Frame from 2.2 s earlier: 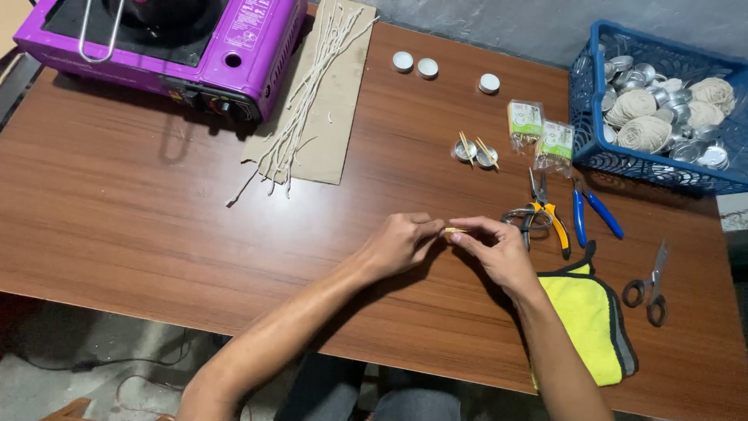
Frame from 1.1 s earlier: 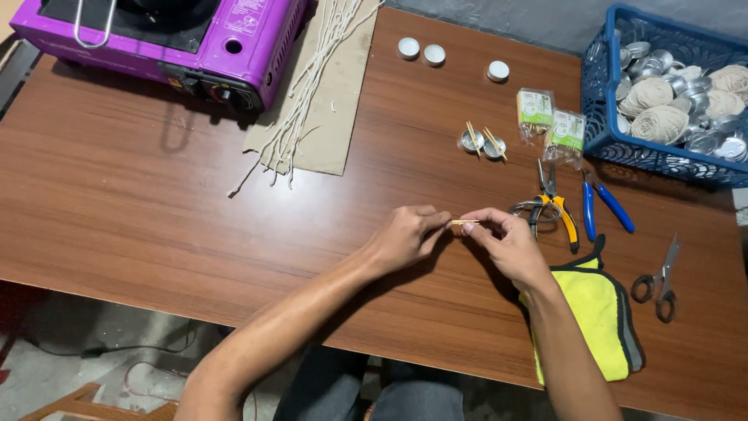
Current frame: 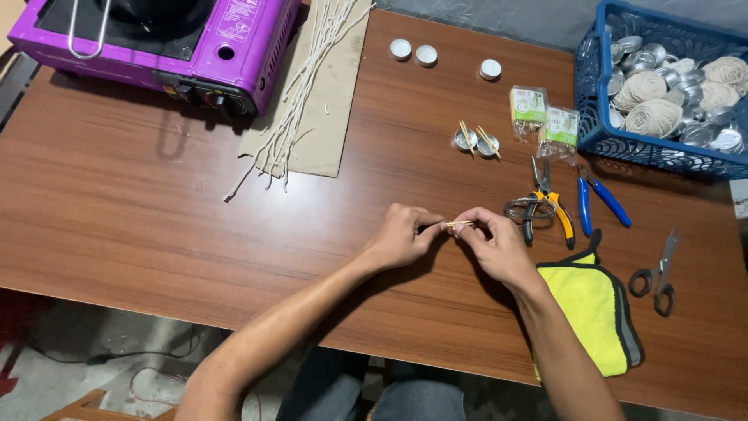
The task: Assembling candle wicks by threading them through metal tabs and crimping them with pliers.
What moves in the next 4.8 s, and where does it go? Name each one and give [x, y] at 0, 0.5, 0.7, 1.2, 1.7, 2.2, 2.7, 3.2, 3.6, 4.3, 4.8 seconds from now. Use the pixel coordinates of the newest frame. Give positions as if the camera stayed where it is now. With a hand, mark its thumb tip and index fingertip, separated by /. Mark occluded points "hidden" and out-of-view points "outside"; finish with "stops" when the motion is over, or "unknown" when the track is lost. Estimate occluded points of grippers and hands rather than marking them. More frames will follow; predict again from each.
pair of wooden toothpicks: [459, 223] [455, 222] [450, 223] [445, 227] [443, 232] [450, 244] [446, 235] [446, 216] [446, 213] [448, 233] [450, 234]
coil of silver wire: [528, 210] [525, 207] [521, 206] [523, 204] [521, 206] [520, 206] [524, 211] [513, 222] [517, 227] [528, 229] [532, 231]
left hand: [442, 226]/[451, 221] [435, 223]/[443, 224] [434, 223]/[443, 223] [433, 227]/[440, 230] [433, 233]/[438, 238] [431, 242]/[437, 247] [432, 232]/[433, 246] [432, 221]/[438, 224] [430, 216]/[435, 221] [438, 236]/[444, 241] [435, 237]/[441, 241]
right hand: [459, 231]/[455, 226] [454, 232]/[450, 221] [446, 233]/[442, 214] [450, 232]/[444, 224] [448, 233]/[441, 232] [453, 236]/[446, 232] [455, 235]/[459, 230] [453, 233]/[446, 229] [456, 229]/[448, 226] [458, 240]/[453, 239] [459, 232]/[449, 231]

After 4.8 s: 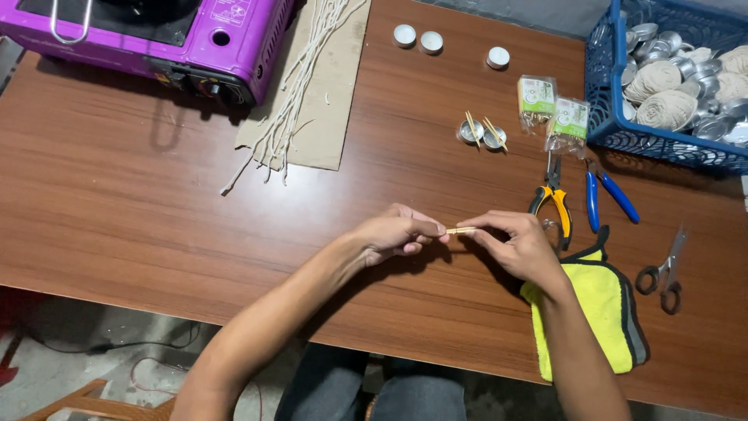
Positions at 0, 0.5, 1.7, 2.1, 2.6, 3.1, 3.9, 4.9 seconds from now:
pair of wooden toothpicks: [458, 230] [458, 235] [465, 230] [467, 208] [475, 199] [471, 205] stops
coil of silver wire: [547, 232] [560, 246] [535, 223] [536, 220] stops
blue-handled wire cutters: [600, 186] [600, 186] [600, 186] [600, 186] [600, 186] [633, 181] [512, 220] [510, 222]
left hand: [442, 234]/[448, 238] [444, 237]/[451, 242] [450, 231]/[456, 235] [450, 216]/[457, 220] [459, 201]/[466, 213] [457, 208]/[465, 217] stops
right hand: [468, 229]/[457, 228] [466, 237]/[461, 238] [475, 246]/[465, 244] [501, 216]/[485, 214] [624, 186]/[627, 185] [626, 191]/[624, 191] [497, 224]/[533, 235] [495, 222]/[530, 236]

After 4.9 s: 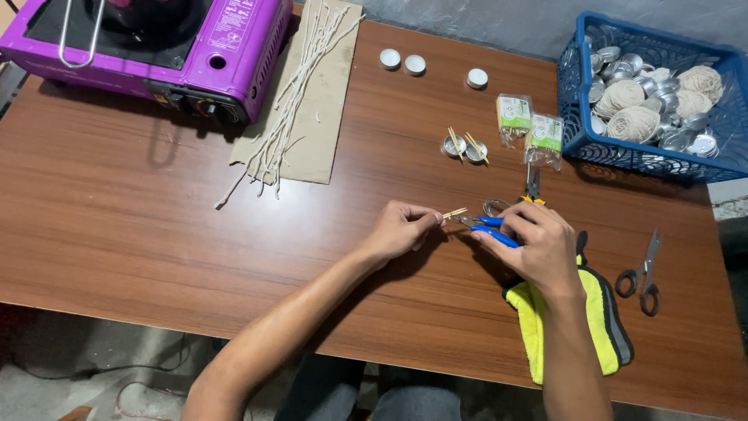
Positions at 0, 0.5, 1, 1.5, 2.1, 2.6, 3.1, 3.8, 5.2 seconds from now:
pair of wooden toothpicks: [452, 213] [452, 214] [450, 209] [449, 209] [446, 213] [447, 225] [448, 233] [444, 228] [452, 228]
coil of silver wire: [498, 210] [498, 210] [498, 210] [498, 210] [523, 216] [597, 203] stops
blue-handled wire cutters: [489, 227] [485, 228] [541, 210] [591, 205] [597, 214] stops
left hand: [437, 218]/[446, 223] [436, 217]/[443, 226] [435, 215]/[442, 221] [437, 213]/[442, 223] [430, 217]/[435, 220] [432, 227]/[436, 225] [430, 234]/[439, 233] [430, 226]/[425, 234] [427, 232]/[432, 231]
right hand: [478, 230]/[511, 242] [476, 232]/[505, 241] [531, 211]/[557, 225] [587, 207]/[592, 222] [534, 217]/[546, 213] [608, 209]/[625, 210] [462, 235]/[457, 226] [456, 232]/[451, 229] [485, 216]/[485, 206]

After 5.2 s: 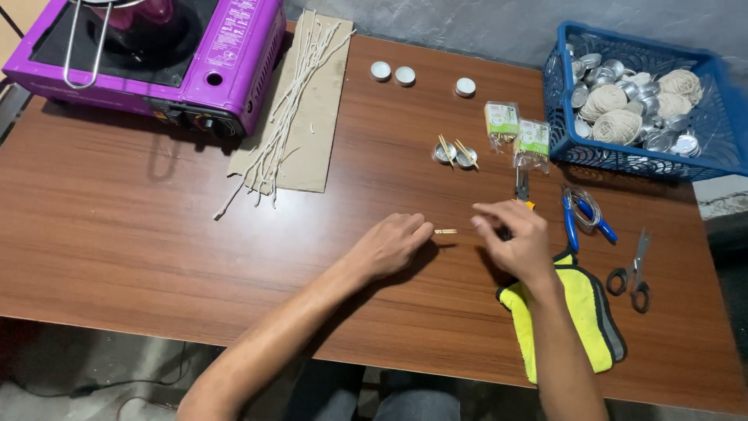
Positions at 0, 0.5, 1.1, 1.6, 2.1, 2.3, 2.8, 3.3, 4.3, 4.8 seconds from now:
pair of wooden toothpicks: [443, 232] [440, 221] [446, 229] [438, 222] [431, 203] [435, 207] [436, 210] [437, 210] [432, 206] [431, 205]
yellow and black needle-nose pliers: [524, 201] [520, 207] [527, 203] [519, 201] [450, 230] [448, 231] [445, 234] stops
left hand: [419, 237]/[424, 236] [416, 233]/[418, 232] [421, 243]/[421, 240] [412, 231]/[413, 232] [412, 230]/[410, 227] [416, 230]/[413, 228] [418, 229]/[414, 232] [418, 225]/[418, 232] [416, 217]/[411, 231] [416, 215]/[410, 231]
right hand: [474, 220]/[473, 209] [506, 223]/[526, 226] [537, 199]/[519, 208] [535, 204]/[520, 216] [461, 238]/[449, 247] [458, 240]/[450, 250] [456, 241]/[456, 255] [456, 243]/[456, 256] [455, 245]/[455, 262] [455, 245]/[454, 262]

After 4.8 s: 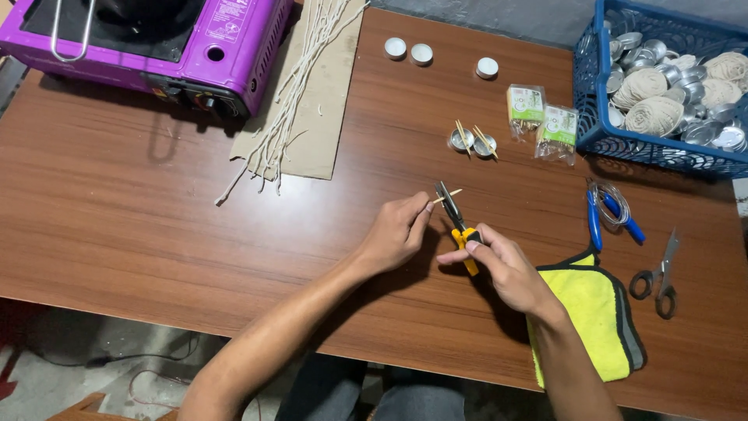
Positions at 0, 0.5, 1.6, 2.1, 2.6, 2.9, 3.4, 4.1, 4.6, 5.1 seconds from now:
yellow and black needle-nose pliers: [462, 233] [462, 233] [464, 230] [460, 232] [466, 233] [463, 233] [464, 232] [459, 232] [460, 232] [478, 224]
right hand: [470, 240]/[467, 258] [465, 239]/[466, 257] [468, 240]/[464, 258] [464, 242]/[463, 262] [474, 242]/[469, 261] [469, 243]/[466, 262] [470, 241]/[464, 258] [464, 241]/[451, 249] [467, 240]/[453, 249] [484, 235]/[466, 235]

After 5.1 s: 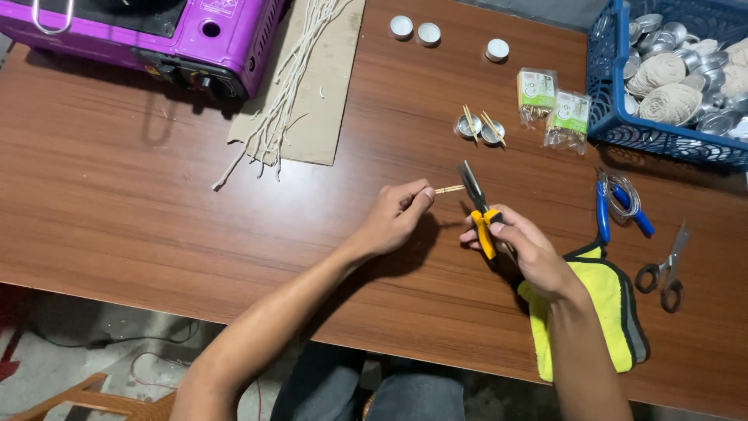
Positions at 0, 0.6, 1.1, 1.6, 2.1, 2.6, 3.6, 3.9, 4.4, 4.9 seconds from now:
pair of wooden toothpicks: [448, 189] [444, 196] [440, 198] [441, 201] [441, 201] [440, 201] [444, 204] stops
yellow and black needle-nose pliers: [484, 214] [519, 188] [501, 205] [493, 209] [493, 210] [493, 210] [498, 215] stops
right hand: [491, 225]/[471, 225] [514, 201]/[525, 215] [493, 224]/[517, 222] [487, 228]/[506, 226] [489, 229]/[509, 227] [491, 230]/[514, 231] [493, 230]/[516, 230] [495, 227]/[519, 231] [490, 227]/[520, 230] [496, 225]/[521, 227]

